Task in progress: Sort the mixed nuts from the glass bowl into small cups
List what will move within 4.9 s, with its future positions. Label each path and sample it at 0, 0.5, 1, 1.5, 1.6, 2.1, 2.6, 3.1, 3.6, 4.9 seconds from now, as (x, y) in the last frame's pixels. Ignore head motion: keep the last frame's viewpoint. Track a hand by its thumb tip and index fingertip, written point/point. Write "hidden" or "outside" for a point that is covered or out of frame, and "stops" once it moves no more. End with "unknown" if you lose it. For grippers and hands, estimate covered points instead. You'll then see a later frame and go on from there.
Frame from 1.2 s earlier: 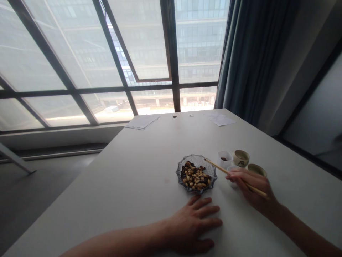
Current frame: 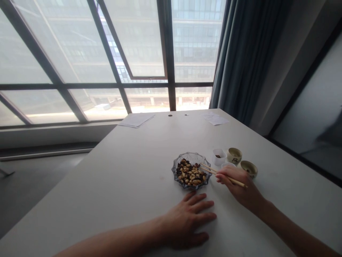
pair of wooden chopsticks: (224, 176) (223, 177) (224, 177) (225, 177) (233, 177) (284, 169) (276, 167) (236, 175) (221, 174) (222, 173)
small dark nut: hidden hidden hidden hidden (202, 159) (248, 168) hidden hidden hidden hidden
right hand: (218, 175)/(218, 181) (219, 175)/(216, 180) (221, 175)/(218, 181) (224, 173)/(218, 179) (232, 171)/(225, 175) (274, 158)/(276, 164) (264, 161)/(266, 163) (235, 172)/(229, 175) (219, 169)/(215, 173) (222, 167)/(217, 173)

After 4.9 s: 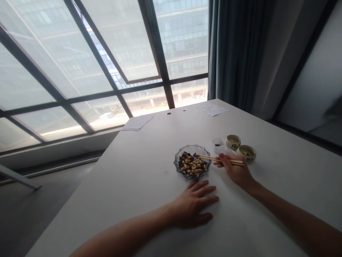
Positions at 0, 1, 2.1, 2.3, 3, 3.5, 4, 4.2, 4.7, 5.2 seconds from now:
pair of wooden chopsticks: (220, 160) (222, 160) (219, 165) (219, 165) (240, 151) (219, 160) (222, 159) (219, 160) (226, 157) (237, 149)
right hand: (218, 154)/(216, 160) (218, 156)/(218, 165) (215, 164)/(216, 172) (215, 163)/(216, 171) (236, 146)/(233, 151) (218, 152)/(216, 162) (222, 153)/(218, 161) (218, 155)/(215, 162) (226, 150)/(221, 155) (234, 145)/(230, 148)

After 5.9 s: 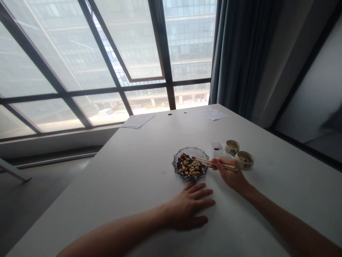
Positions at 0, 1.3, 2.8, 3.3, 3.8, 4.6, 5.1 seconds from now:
pair of wooden chopsticks: (215, 164) (208, 159) (287, 170) (288, 171) (282, 171) (205, 159) (205, 159)
right hand: (213, 160)/(211, 166) (205, 158)/(204, 163) (294, 164)/(282, 167) (283, 164)/(279, 165) (276, 165)/(275, 165) (202, 159)/(202, 164) (204, 157)/(201, 163)

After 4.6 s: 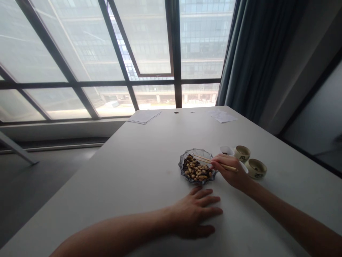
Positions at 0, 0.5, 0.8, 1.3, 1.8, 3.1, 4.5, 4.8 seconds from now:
pair of wooden chopsticks: (215, 163) (215, 164) (228, 165) (314, 190) (306, 188) (278, 171) (225, 165) (275, 174)
small dark nut: hidden hidden (198, 154) (258, 162) hidden hidden hidden hidden
brown nut: hidden hidden hidden hidden hidden hidden (196, 157) (226, 153)
right hand: (212, 163)/(212, 168) (214, 161)/(210, 167) (227, 163)/(220, 165) (321, 184)/(307, 184) (301, 179)/(288, 177) (275, 165)/(268, 163) (222, 159)/(217, 165) (268, 166)/(262, 166)

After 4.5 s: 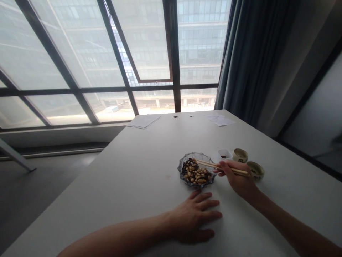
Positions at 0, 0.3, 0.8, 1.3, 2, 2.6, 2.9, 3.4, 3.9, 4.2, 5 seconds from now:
pair of wooden chopsticks: (222, 168) (271, 176) (292, 186) (226, 173) (238, 170) (292, 187) (242, 175) (224, 173) (224, 172) (223, 171) (225, 169)
brown nut: (194, 161) (223, 157) hidden hidden hidden hidden hidden hidden hidden hidden hidden
right hand: (220, 163)/(216, 168) (264, 168)/(259, 168) (284, 175)/(276, 176) (223, 172)/(221, 179) (235, 168)/(228, 171) (284, 179)/(274, 178) (240, 174)/(234, 177) (221, 171)/(216, 175) (221, 168)/(217, 171) (221, 168)/(217, 170) (229, 161)/(223, 165)

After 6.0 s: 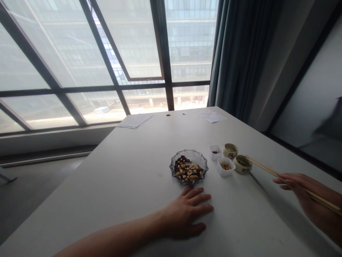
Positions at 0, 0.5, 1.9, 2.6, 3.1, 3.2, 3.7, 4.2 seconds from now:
pair of wooden chopsticks: (294, 184) (226, 168) (228, 160) (219, 166) (208, 161) (212, 155) (206, 148) (203, 150)
right hand: (288, 187)/(281, 181) (224, 167)/(219, 167) (226, 156)/(221, 158) (218, 162)/(216, 169) (206, 155)/(205, 167) (208, 148)/(208, 161) (199, 144)/(208, 153) (196, 139)/(203, 151)

